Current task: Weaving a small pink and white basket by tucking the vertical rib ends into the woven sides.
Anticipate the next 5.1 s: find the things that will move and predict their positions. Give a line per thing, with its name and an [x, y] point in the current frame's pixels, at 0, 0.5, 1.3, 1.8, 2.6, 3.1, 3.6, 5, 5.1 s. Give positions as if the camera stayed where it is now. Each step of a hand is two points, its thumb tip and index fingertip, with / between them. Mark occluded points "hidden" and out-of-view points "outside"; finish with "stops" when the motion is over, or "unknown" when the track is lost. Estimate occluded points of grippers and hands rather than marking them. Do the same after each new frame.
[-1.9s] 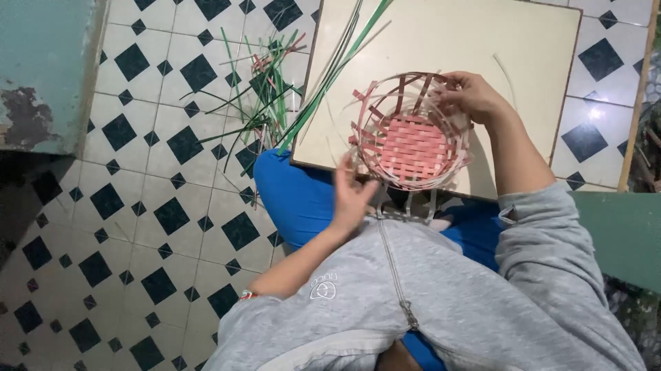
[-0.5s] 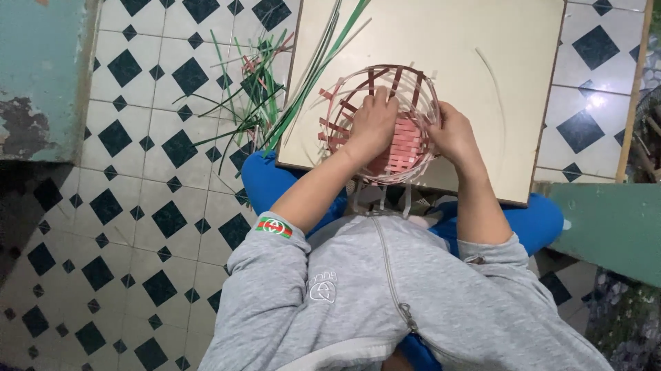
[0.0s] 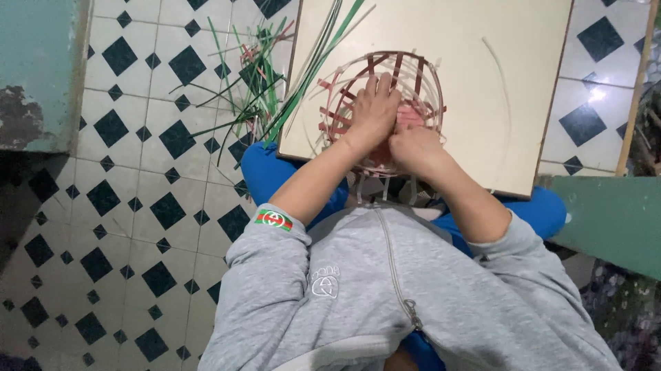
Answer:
pink and white woven basket: [384, 117] [390, 120] [390, 121] [390, 122] [394, 131] [394, 123] stops
left hand: [399, 103]/[392, 102] [394, 118]/[390, 104] [393, 124]/[393, 115] [393, 117]/[383, 109] [404, 114]/[398, 119] [412, 103]/[410, 108] [424, 107]/[416, 108] [375, 56]/[385, 45] [324, 39]/[327, 30]
right hand: [393, 149]/[395, 150] [387, 161]/[396, 152] [396, 158]/[399, 156] [388, 153]/[395, 147] [376, 152]/[390, 154] [377, 168]/[396, 156] [377, 162]/[392, 152] [393, 153]/[398, 156] [396, 154]/[399, 152]

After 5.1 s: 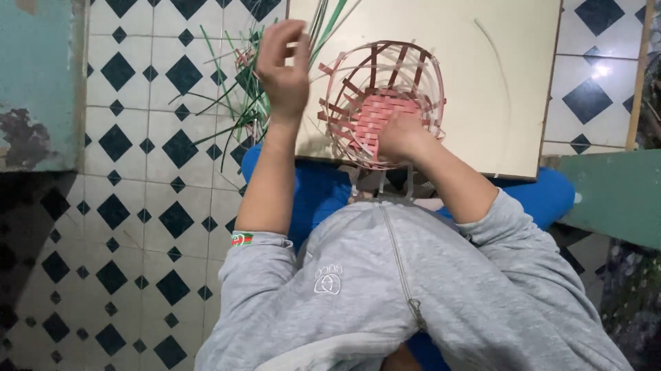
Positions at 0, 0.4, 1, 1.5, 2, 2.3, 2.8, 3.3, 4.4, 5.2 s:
pink and white woven basket: [384, 110] [386, 113] [381, 113] [382, 114] [378, 124] stops
left hand: [303, 36]/[306, 27] [286, 63]/[289, 60] [320, 104]/[329, 98] [319, 114]/[294, 103] [383, 138]/[382, 113] [379, 143]/[386, 113] [373, 118]/[396, 94] [388, 120]/[391, 113] [388, 116]/[398, 104] [387, 121]/[402, 105]
right hand: [389, 146]/[393, 143] [389, 145]/[395, 151] [375, 133]/[369, 115] [418, 66]/[417, 65] [405, 102]/[409, 107] [400, 106]/[405, 113] [465, 87]/[458, 79] [426, 121]/[429, 121] [417, 107]/[425, 111] [420, 107]/[422, 117]

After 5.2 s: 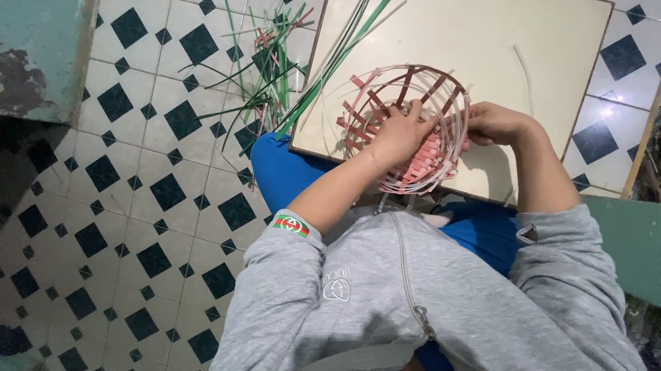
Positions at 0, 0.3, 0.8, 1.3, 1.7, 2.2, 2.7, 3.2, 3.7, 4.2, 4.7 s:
left hand: [415, 132]/[433, 118] [415, 133]/[432, 119] [413, 134]/[421, 122] [421, 131]/[418, 132] [426, 132]/[430, 126] [429, 116]/[427, 118] [427, 112]/[427, 115] [429, 118]/[432, 121] [432, 117]/[437, 120] [430, 137]/[441, 132] [279, 110]/[273, 101]
right hand: [452, 124]/[451, 134] [450, 126]/[447, 128] [446, 127]/[448, 127] [447, 130]/[445, 122] [447, 133]/[445, 127] [448, 135]/[449, 127] [449, 138]/[449, 129] [450, 138]/[449, 131] [446, 136]/[449, 135] [452, 125]/[455, 118] [485, 170]/[485, 159]

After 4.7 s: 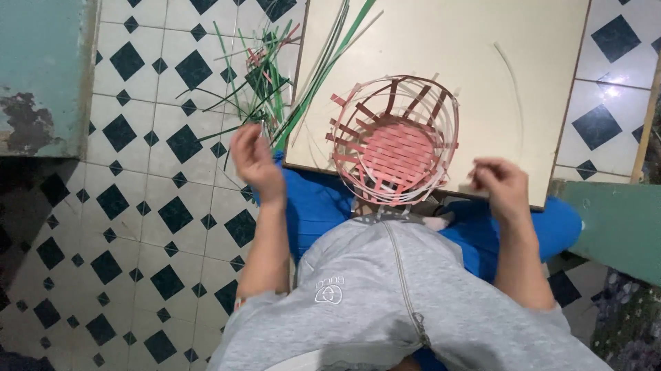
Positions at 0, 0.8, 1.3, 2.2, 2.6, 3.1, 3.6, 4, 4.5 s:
pink and white woven basket: [397, 142] [394, 141] [394, 142] [390, 145] [407, 115] [445, 126] [430, 123] [418, 119] [411, 129]
left hand: [265, 135]/[258, 128] [266, 217]/[269, 222] [265, 213]/[268, 221] [269, 216]/[273, 222] [247, 189]/[242, 190] [397, 160]/[368, 131] [370, 130]/[372, 86] [424, 124]/[427, 96] [412, 180]/[401, 168]
right hand: [476, 172]/[476, 162] [428, 161]/[456, 136] [425, 162]/[450, 136] [421, 165]/[449, 135] [449, 144]/[469, 116] [456, 173]/[478, 164] [557, 170]/[548, 158] [515, 158]/[510, 150] [476, 137]/[477, 135]

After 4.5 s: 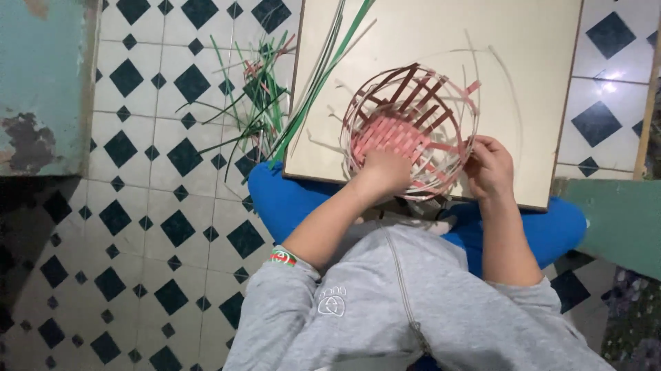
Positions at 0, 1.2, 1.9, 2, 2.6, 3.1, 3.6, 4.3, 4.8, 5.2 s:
left hand: [410, 184]/[399, 172] [410, 154]/[400, 109] [409, 178]/[410, 146] [412, 177]/[412, 149] [416, 194]/[414, 153] [419, 190]/[414, 151] [420, 191]/[412, 157] [416, 188]/[412, 151] [420, 190]/[414, 149] [423, 184]/[414, 149]
right hand: [472, 139]/[473, 137] [440, 148]/[444, 123] [444, 128]/[460, 99] [443, 129]/[462, 99] [441, 140]/[454, 106] [425, 160]/[427, 122] [436, 170]/[437, 166] [423, 173]/[434, 172] [428, 185]/[433, 185] [410, 196]/[414, 199]

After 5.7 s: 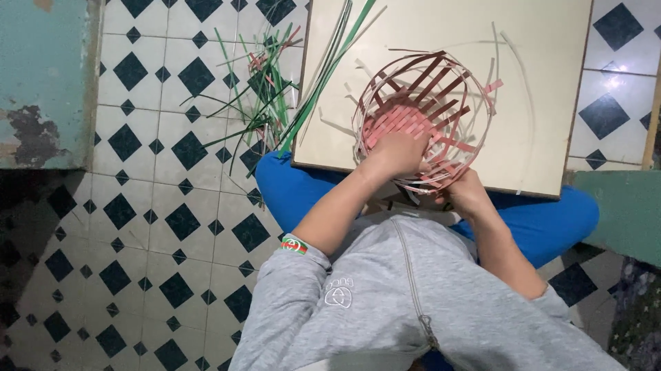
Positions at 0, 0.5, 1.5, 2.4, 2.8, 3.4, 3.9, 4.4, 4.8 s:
right hand: [429, 175]/[431, 174] [428, 173]/[434, 168] [433, 149]/[446, 150] [434, 153]/[445, 153] [426, 171]/[430, 165] [476, 91]/[477, 95] [447, 105]/[451, 96] [446, 100]/[448, 98] [452, 94]/[454, 87]

